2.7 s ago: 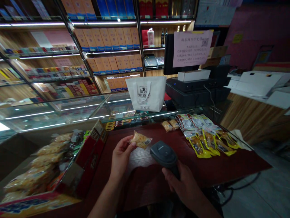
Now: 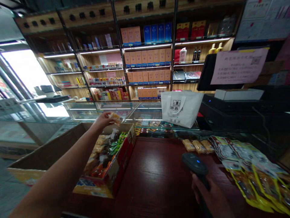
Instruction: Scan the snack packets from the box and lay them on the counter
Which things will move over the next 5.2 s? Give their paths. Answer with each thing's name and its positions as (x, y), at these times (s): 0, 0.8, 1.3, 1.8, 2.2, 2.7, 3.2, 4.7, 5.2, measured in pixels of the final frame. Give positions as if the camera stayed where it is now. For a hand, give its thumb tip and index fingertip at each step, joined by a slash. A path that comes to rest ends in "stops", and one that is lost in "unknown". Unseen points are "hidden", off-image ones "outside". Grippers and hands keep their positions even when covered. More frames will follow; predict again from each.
black handheld barcode scanner: (195, 165) (197, 157) (188, 160) (189, 161) (196, 160) (206, 160) (241, 163) (192, 168) (193, 168)
clear-wrapped golden snack packet: (115, 118) (180, 163) (167, 145) (168, 145) (174, 145) (181, 142) (205, 138) (208, 142) (208, 142)
left hand: (120, 119)/(115, 115) (177, 163)/(173, 152) (164, 146)/(159, 140) (165, 146)/(159, 140) (171, 145)/(166, 140) (179, 142)/(174, 137) (204, 133)/(200, 133) (111, 129)/(111, 130) (108, 133)/(100, 136)
right hand: (193, 174)/(194, 186) (191, 167)/(193, 169) (188, 172)/(190, 178) (189, 173)/(191, 180) (197, 170)/(198, 182) (207, 169)/(207, 180) (242, 170)/(230, 174) (189, 176)/(190, 190) unknown

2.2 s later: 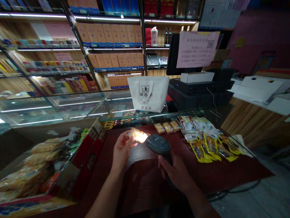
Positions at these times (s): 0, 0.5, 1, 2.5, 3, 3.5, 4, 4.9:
black handheld barcode scanner: (159, 145) (167, 143) (193, 138) (157, 152) (158, 152) (159, 153) (161, 147) (156, 150)
clear-wrapped golden snack packet: (139, 136) (147, 131) (172, 122) (175, 125) stops
clear-wrapped golden snack packet: hidden hidden hidden hidden (36, 149) (41, 136) (117, 134) (135, 137)
left hand: (136, 136)/(132, 132) (144, 131)/(141, 127) (171, 118)/(168, 118) (54, 134)/(56, 134) (56, 139)/(42, 145) (54, 133)/(40, 133) (117, 136)/(115, 127) (132, 137)/(129, 132)
right hand: (158, 155)/(161, 164) (166, 151)/(168, 159) (192, 144)/(186, 148) (154, 161)/(156, 172) unknown

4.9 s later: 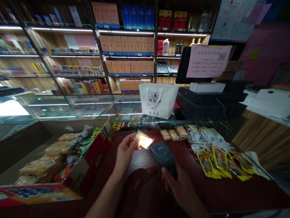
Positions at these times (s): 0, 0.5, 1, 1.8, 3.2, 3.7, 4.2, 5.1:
black handheld barcode scanner: (163, 155) (169, 153) (175, 153) (185, 155) hidden (164, 166) (166, 167) (162, 162)
clear-wrapped golden snack packet: (144, 140) (150, 139) (160, 135) (173, 130) (174, 134) stops
clear-wrapped golden snack packet: hidden hidden hidden hidden hidden hidden (58, 131) (141, 141)
left hand: (140, 139)/(138, 135) (145, 138)/(143, 134) (157, 132)/(153, 131) (174, 125)/(172, 125) unknown
right hand: (162, 166)/(163, 175) (169, 164)/(170, 175) (175, 163)/(174, 170) (185, 164)/(184, 175) unknown

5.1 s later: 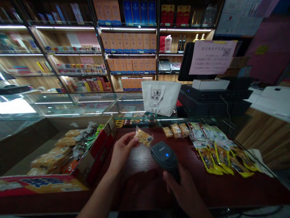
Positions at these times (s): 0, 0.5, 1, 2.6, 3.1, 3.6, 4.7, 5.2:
black handheld barcode scanner: (164, 156) (167, 153) (172, 150) (180, 157) hidden hidden (179, 155) (169, 162)
clear-wrapped golden snack packet: (144, 137) (147, 136) (151, 135) (168, 131) stops
left hand: (139, 138)/(137, 133) (142, 136)/(141, 132) (147, 133)/(145, 131) (151, 133)/(149, 129) (66, 154)/(60, 148) (67, 143)/(51, 135) (147, 149)/(142, 139) (144, 147)/(140, 138)
right hand: (162, 170)/(165, 175) (165, 164)/(168, 174) (170, 161)/(172, 172) (180, 166)/(179, 179) unknown

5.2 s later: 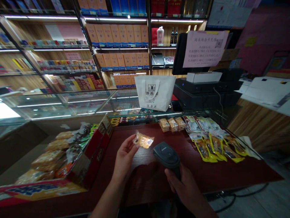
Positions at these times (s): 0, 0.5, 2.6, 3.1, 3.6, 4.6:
black handheld barcode scanner: (167, 156) (170, 154) hidden hidden (185, 166) (168, 152)
clear-wrapped golden snack packet: (144, 140) (149, 136) (156, 130) stops
clear-wrapped golden snack packet: hidden hidden (43, 138) (127, 168) (147, 147) (145, 133)
left hand: (141, 144)/(136, 135) (147, 136)/(144, 131) (54, 135)/(53, 137) (125, 168)/(126, 156) (144, 149)/(140, 138) (140, 133)/(139, 127)
right hand: (165, 168)/(166, 174) (169, 164)/(172, 172) unknown

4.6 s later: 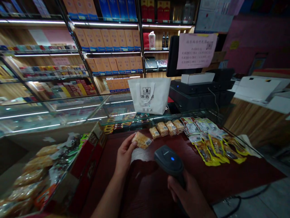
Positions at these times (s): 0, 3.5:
black handheld barcode scanner: (169, 161) (189, 176)
clear-wrapped golden snack packet: (142, 140) (155, 137)
left hand: (137, 141)/(135, 134) (107, 145)/(100, 133)
right hand: (167, 174)/(170, 183) (189, 195)/(186, 206)

